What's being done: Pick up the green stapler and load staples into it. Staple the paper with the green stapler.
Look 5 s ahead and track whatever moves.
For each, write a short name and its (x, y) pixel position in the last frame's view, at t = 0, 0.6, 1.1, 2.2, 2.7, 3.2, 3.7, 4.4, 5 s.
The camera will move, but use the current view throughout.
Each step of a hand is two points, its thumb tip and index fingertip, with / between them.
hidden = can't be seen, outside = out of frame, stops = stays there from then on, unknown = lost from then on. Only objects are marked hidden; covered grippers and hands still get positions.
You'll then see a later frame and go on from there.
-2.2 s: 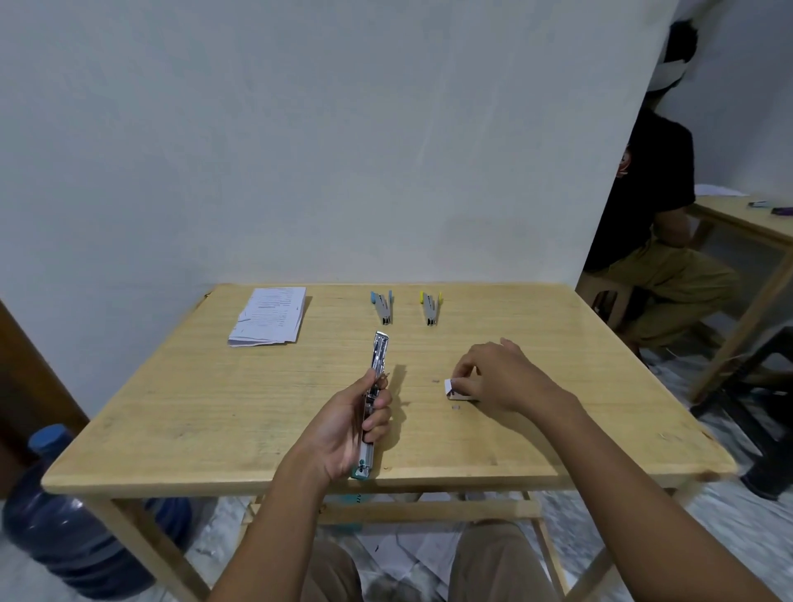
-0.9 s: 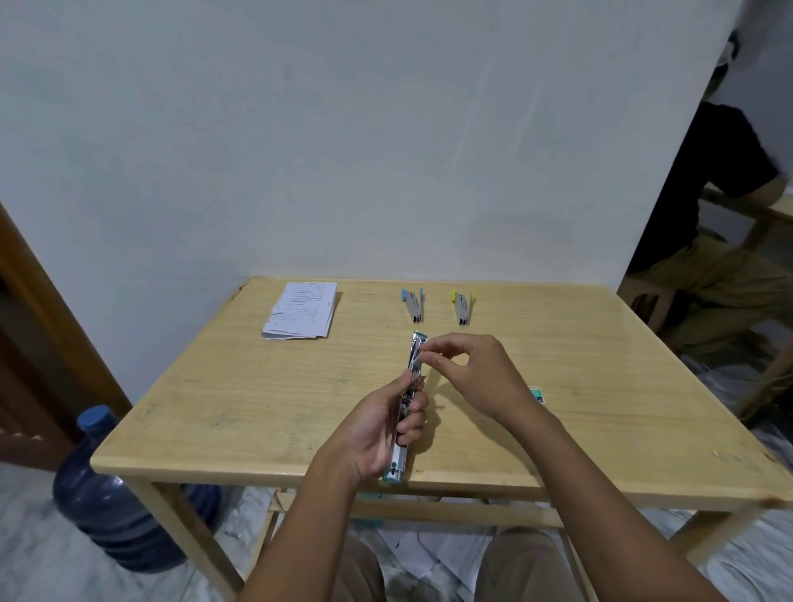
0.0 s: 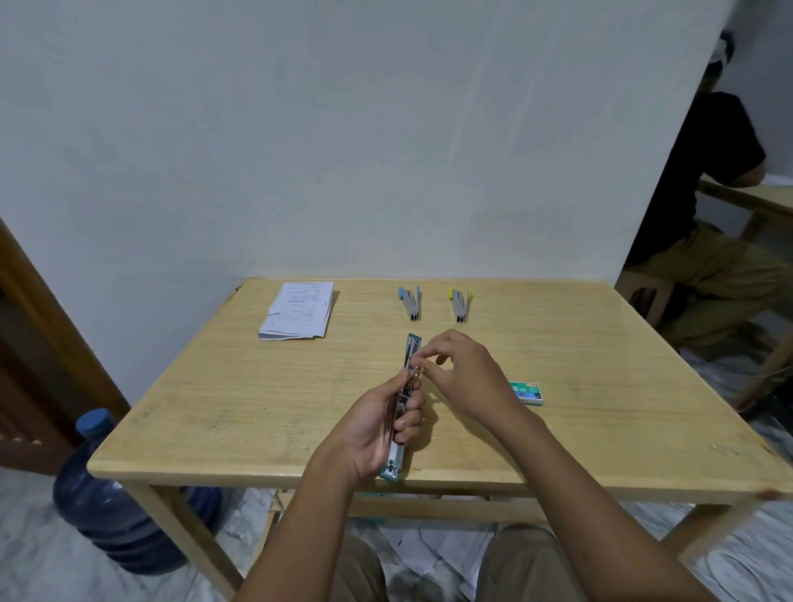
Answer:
green stapler: (401, 408) (401, 410) (401, 410) (398, 409) (397, 403) (425, 385) (421, 394) (418, 373) (430, 357)
left hand: (412, 371)/(420, 385) (411, 371)/(421, 389) (412, 371)/(421, 387) (407, 367)/(421, 381) (399, 367)/(416, 367) (416, 386)/(441, 390) (414, 399)/(441, 405) (306, 323)/(300, 329) (291, 320)/(274, 319)
right hand: (411, 358)/(409, 358) (433, 378)/(416, 367) (427, 369)/(414, 358) (406, 361)/(402, 358) (400, 453)/(402, 400) (438, 376)/(430, 359) (430, 353)/(410, 354) (404, 330)/(400, 338) (420, 318)/(415, 321)

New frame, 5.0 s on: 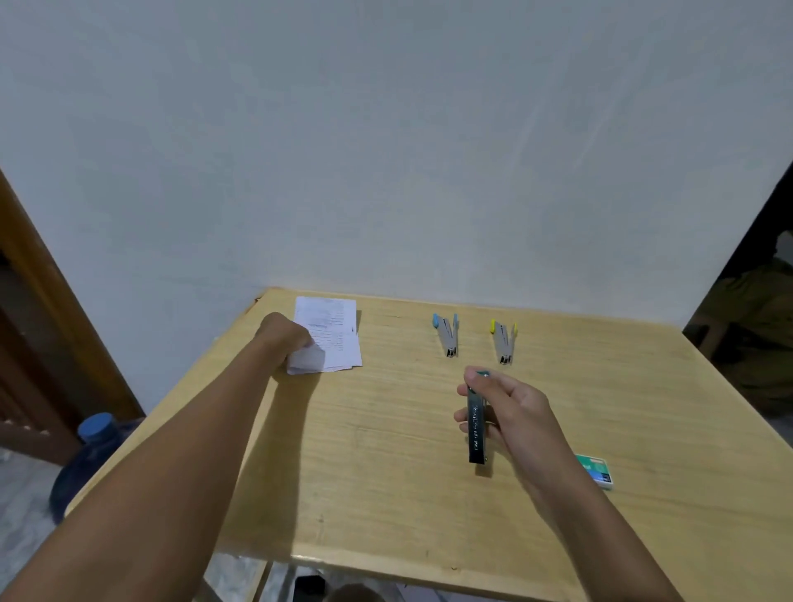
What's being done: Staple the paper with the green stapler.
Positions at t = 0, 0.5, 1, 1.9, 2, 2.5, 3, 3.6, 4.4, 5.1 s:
green stapler: (477, 420) (524, 422) (534, 456) (562, 481) (563, 482) (536, 541) (529, 519) (536, 552) (521, 575) (519, 562)
folded printed paper: (326, 334) (355, 355) (425, 456) (474, 478) (474, 482) (444, 426) (471, 444) (441, 451) (451, 460) (455, 460)
left hand: (311, 342)/(293, 339) (341, 357)/(343, 336) (384, 416)/(401, 371) (432, 475)/(439, 468) (433, 479)/(441, 490) (425, 458)/(426, 448) (469, 490)/(463, 467) (471, 501)/(463, 474) (475, 513)/(470, 488) (466, 503)/(469, 481)
right hand: (468, 370)/(460, 370) (479, 364)/(474, 381) (476, 435)/(473, 419) (504, 455)/(502, 449) (505, 454)/(504, 450) (514, 492)/(504, 494) (486, 475)/(468, 483) (509, 491)/(482, 478) (502, 500)/(463, 487) (496, 487)/(462, 479)

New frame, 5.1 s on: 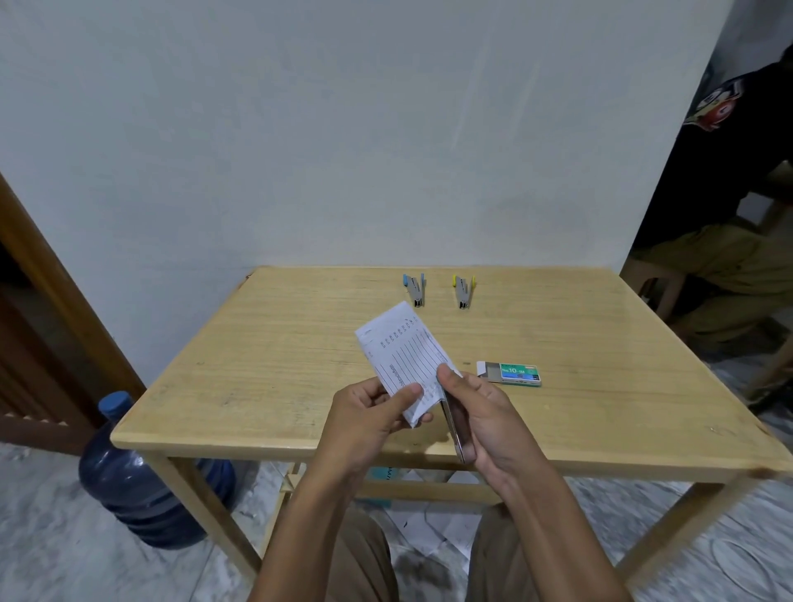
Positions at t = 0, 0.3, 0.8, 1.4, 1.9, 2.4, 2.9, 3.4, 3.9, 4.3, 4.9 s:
green stapler: (457, 425) (451, 415) (466, 378) (442, 355) (384, 313) (378, 288) stops
folded printed paper: (406, 357) (396, 355) (401, 363) (315, 307) stops
green and blue staple box: (511, 374) (511, 374) (511, 374) (511, 374) (511, 374) (511, 374) (511, 374) (511, 374) (511, 374) (509, 374) (527, 375)
left hand: (417, 388)/(421, 377) (409, 383)/(413, 374) (388, 376)/(388, 362) (297, 307)/(289, 297) (322, 313)/(316, 321) (324, 313)/(314, 315) (325, 314)/(314, 315) (325, 314)/(313, 315) (372, 339)/(371, 333) (485, 385)/(486, 369) (486, 379)/(487, 351)
right hand: (436, 371)/(416, 377) (455, 355)/(416, 377) (429, 365)/(420, 369) (428, 362)/(430, 364) (390, 320)/(406, 293) (376, 304)/(385, 292) (395, 289)/(401, 279) (411, 293)/(410, 283) (519, 379)/(523, 355) (520, 379)/(518, 359) (514, 373)/(511, 353)

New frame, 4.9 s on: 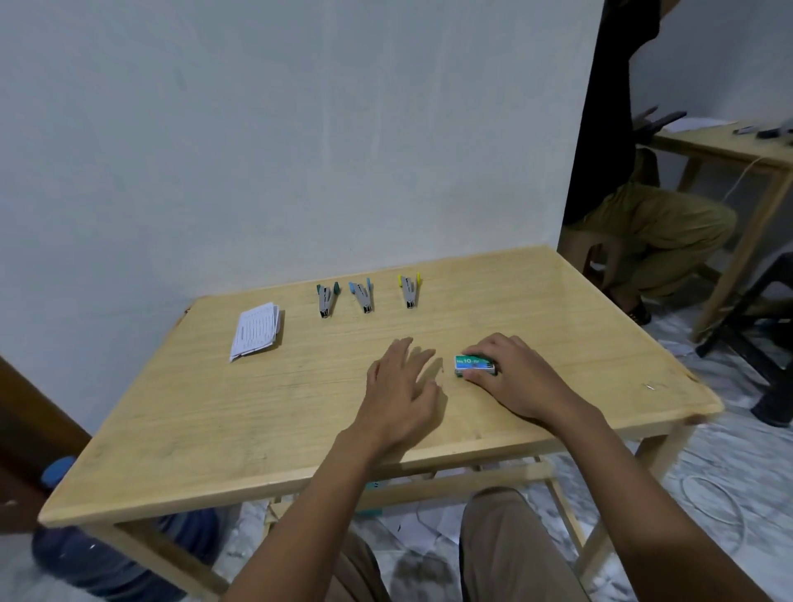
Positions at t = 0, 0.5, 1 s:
green and blue staple box: (475, 365) (491, 375) (477, 399)
left hand: (435, 377)/(434, 348) (450, 401)/(456, 388) (448, 413)/(455, 405)
right hand: (463, 365)/(459, 346) (481, 378)/(476, 354) (469, 400)/(462, 374)

